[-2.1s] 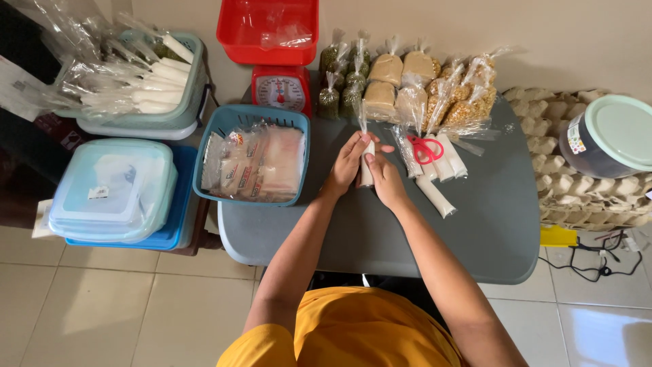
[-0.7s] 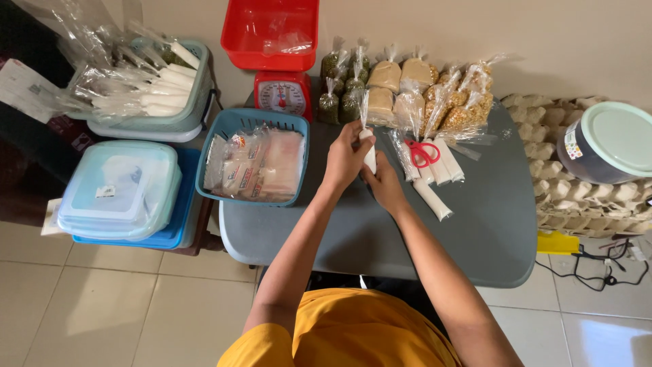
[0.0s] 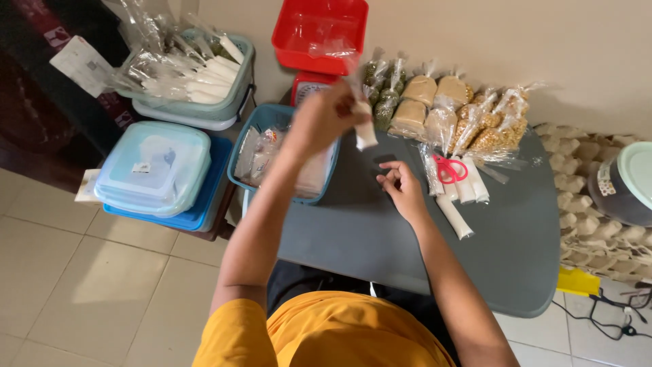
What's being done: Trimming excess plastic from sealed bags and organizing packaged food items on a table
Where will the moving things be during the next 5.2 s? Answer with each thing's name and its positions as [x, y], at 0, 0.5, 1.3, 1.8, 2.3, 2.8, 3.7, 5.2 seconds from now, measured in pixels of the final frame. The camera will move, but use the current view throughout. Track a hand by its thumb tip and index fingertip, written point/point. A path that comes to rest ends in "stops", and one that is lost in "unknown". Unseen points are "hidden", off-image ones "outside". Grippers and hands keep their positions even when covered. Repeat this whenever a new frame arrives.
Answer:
slim bag of white powder: [363, 124] [224, 38] [220, 59] hidden hidden hidden hidden hidden
slim bag of white powder: [453, 216] [453, 216] [453, 216] [453, 216] [453, 216] [476, 221] [407, 176] [399, 186]
left hand: [366, 123]/[358, 103] [219, 25]/[206, 19] [220, 49]/[203, 41] outside [488, 192]/[490, 188] [479, 214]/[489, 216] [409, 156]/[399, 148] [405, 154]/[407, 152]
right hand: [376, 176]/[381, 168] [383, 179]/[380, 174] [378, 180]/[376, 174] [377, 180]/[377, 175] [378, 180]/[380, 174] [377, 179]/[379, 173] [406, 163]/[401, 157] [400, 161]/[395, 161]

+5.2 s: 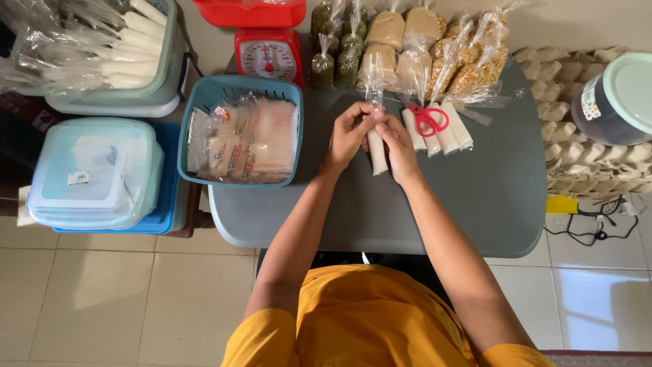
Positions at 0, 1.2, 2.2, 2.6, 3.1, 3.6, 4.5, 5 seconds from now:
slim bag of white powder: [377, 151] [373, 157] [363, 118] [366, 114] [367, 114] [375, 107] [364, 132] [367, 115]
left hand: [379, 114]/[380, 111] [367, 106]/[373, 108] [365, 104]/[362, 97] [376, 111]/[367, 93] [384, 116]/[381, 101] [376, 110]/[368, 86] [369, 113]/[374, 102] [381, 115]/[372, 93]
right hand: [374, 124]/[369, 125] [359, 130]/[352, 134] [359, 137]/[366, 123] [361, 132]/[364, 123] [364, 135]/[371, 126] [374, 127]/[385, 110] [359, 137]/[382, 106] [366, 130]/[381, 115]

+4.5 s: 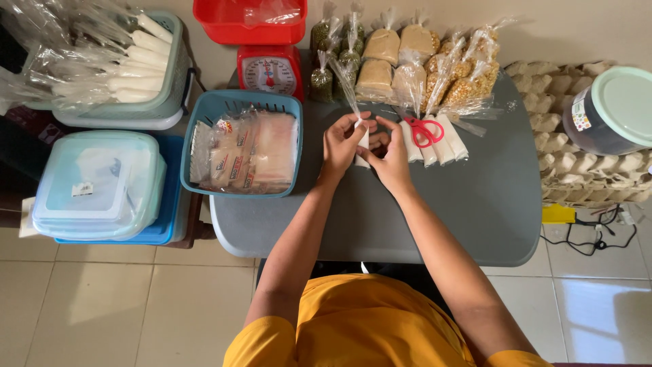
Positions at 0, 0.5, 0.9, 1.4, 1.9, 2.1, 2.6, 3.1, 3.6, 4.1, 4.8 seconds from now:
slim bag of white powder: [362, 143] [365, 127] [366, 128] [363, 134] [361, 141] [363, 143] [367, 155] [372, 167] [371, 171] [369, 173] [374, 171]
left hand: [366, 125]/[370, 114] [378, 126]/[369, 106] [381, 128]/[372, 106] [380, 127]/[374, 107] [378, 121]/[383, 113] [380, 128]/[382, 115] [382, 119]/[389, 121] [381, 122]/[387, 132] [378, 120]/[387, 126] [387, 126]/[391, 132] [395, 153]/[389, 126]
right hand: [357, 148]/[379, 118] [363, 141]/[377, 127] [358, 150]/[377, 127] [358, 155]/[380, 131] [366, 147]/[373, 131] [375, 141]/[381, 126] [378, 134]/[376, 129] [369, 142]/[369, 142] [365, 145]/[366, 148] [371, 151]/[372, 152] [382, 131]/[386, 135]

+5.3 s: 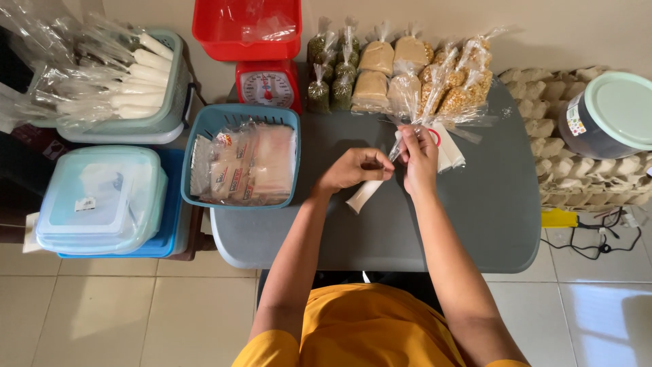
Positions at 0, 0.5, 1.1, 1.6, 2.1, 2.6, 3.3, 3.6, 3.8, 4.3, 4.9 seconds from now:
red-handled scissors: [432, 136] [432, 136] [432, 136] [408, 141] [411, 138] [388, 133] [391, 129] stops
clear plastic offcut: hidden hidden hidden hidden hidden hidden hidden [359, 114] [364, 119] [367, 108] [314, 73]
left hand: [391, 177]/[394, 168] [389, 178]/[396, 169] [375, 164]/[387, 141] [357, 132]/[368, 122] [342, 120]/[363, 113] [345, 124]/[368, 115] [348, 124]/[367, 112] [353, 130]/[362, 119] [361, 135]/[371, 128] [371, 122]/[372, 118] [276, 4]/[275, 2]
right hand: [407, 128]/[401, 127] [416, 126]/[409, 124] [439, 120]/[440, 115] [424, 150]/[430, 142] [430, 151]/[432, 133] [404, 140]/[401, 130] [407, 136]/[405, 129] [407, 140]/[406, 131] [403, 137]/[406, 135] [369, 157]/[371, 154] [366, 156]/[367, 153]

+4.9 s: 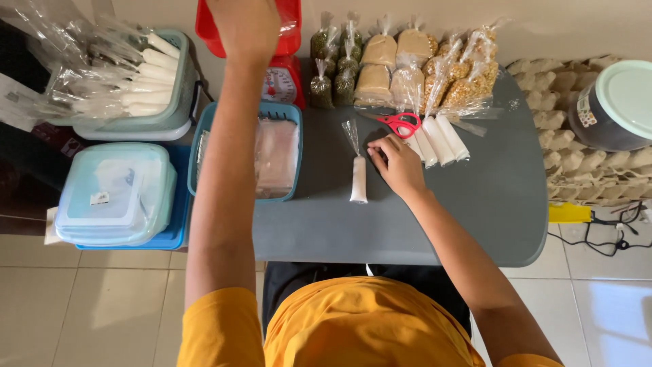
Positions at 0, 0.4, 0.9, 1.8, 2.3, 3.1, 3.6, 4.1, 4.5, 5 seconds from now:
slim bag of white powder: [359, 177] [359, 177] [366, 167] [370, 133] [367, 136] [358, 142] [358, 136] [357, 142] [357, 146] [360, 140]
clear plastic offcut: [316, 67] [279, 44] [231, 13] stops
left hand: outside [321, 14]/outside [383, 121]/[366, 115] [359, 124]/[363, 114] [367, 131]/[363, 108] [362, 126]/[371, 125] [376, 137]/[378, 122] [356, 119]/[372, 118] [350, 122]/[374, 126] [377, 136]/[378, 123]
right hand: [370, 150]/[371, 146] [363, 158]/[366, 143] [358, 172]/[374, 143] [378, 144]/[385, 135] [378, 146]/[375, 149] [360, 164]/[365, 163] [366, 153]/[367, 158] [363, 158]/[363, 163] [358, 164]/[361, 170] [364, 156]/[365, 166]

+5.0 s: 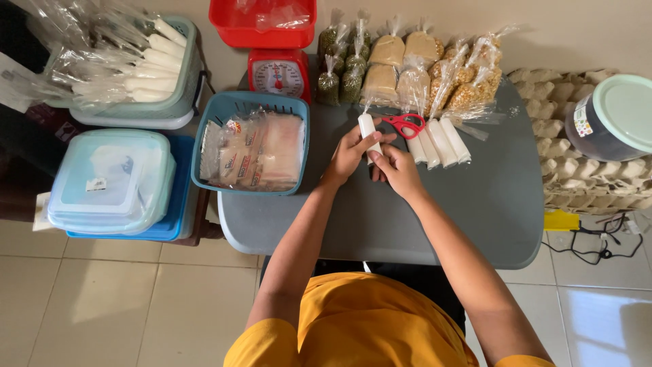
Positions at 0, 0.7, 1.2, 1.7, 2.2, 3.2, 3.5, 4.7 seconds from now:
slim bag of white powder: [370, 136] [364, 140] [375, 129] [384, 92] [193, 6] hidden hidden hidden
left hand: [388, 132]/[388, 120] [367, 120]/[384, 124] [380, 124]/[377, 114] [389, 102]/[385, 73] outside [149, 54]/[96, 49] [129, 26]/[93, 19] [396, 135]/[397, 126]
right hand: [372, 153]/[371, 163] [366, 158]/[368, 161] [377, 148]/[372, 155] [372, 151]/[370, 154] [372, 154]/[368, 157] [370, 156]/[368, 158] [371, 156]/[371, 155] [438, 132]/[439, 124]

